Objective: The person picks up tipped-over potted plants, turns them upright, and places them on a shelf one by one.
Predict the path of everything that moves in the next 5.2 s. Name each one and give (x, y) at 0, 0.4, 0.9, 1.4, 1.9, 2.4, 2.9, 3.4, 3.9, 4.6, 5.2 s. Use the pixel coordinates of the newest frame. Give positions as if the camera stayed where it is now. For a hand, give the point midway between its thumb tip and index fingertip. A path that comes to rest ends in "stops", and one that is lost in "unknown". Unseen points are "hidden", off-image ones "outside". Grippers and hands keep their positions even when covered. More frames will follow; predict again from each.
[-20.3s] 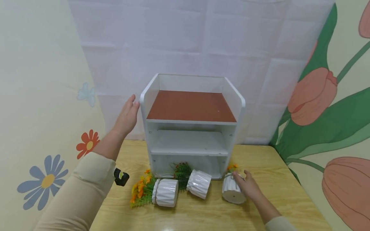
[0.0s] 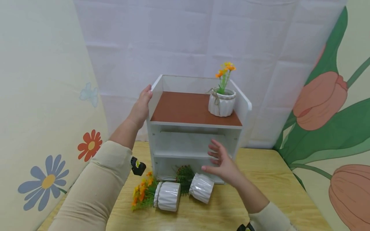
white pot with green grass and small red flowers: (201, 187) (201, 187) (201, 187) (201, 187) (201, 187) (201, 187) (199, 187) (198, 186) (199, 185) (204, 186) (210, 187)
right hand: (200, 153) (197, 161) (195, 170) (193, 175) (191, 178) (189, 180) (187, 182) (186, 185) (188, 184) (195, 184) (203, 184)

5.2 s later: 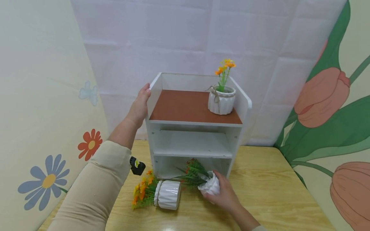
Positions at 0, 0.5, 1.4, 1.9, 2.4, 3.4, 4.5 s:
white pot with green grass and small red flowers: (210, 185) (214, 188) (220, 192) (222, 193) (222, 193) (223, 194) (225, 188)
right hand: (203, 183) (209, 183) (217, 189) (219, 191) (219, 191) (219, 192) (222, 183)

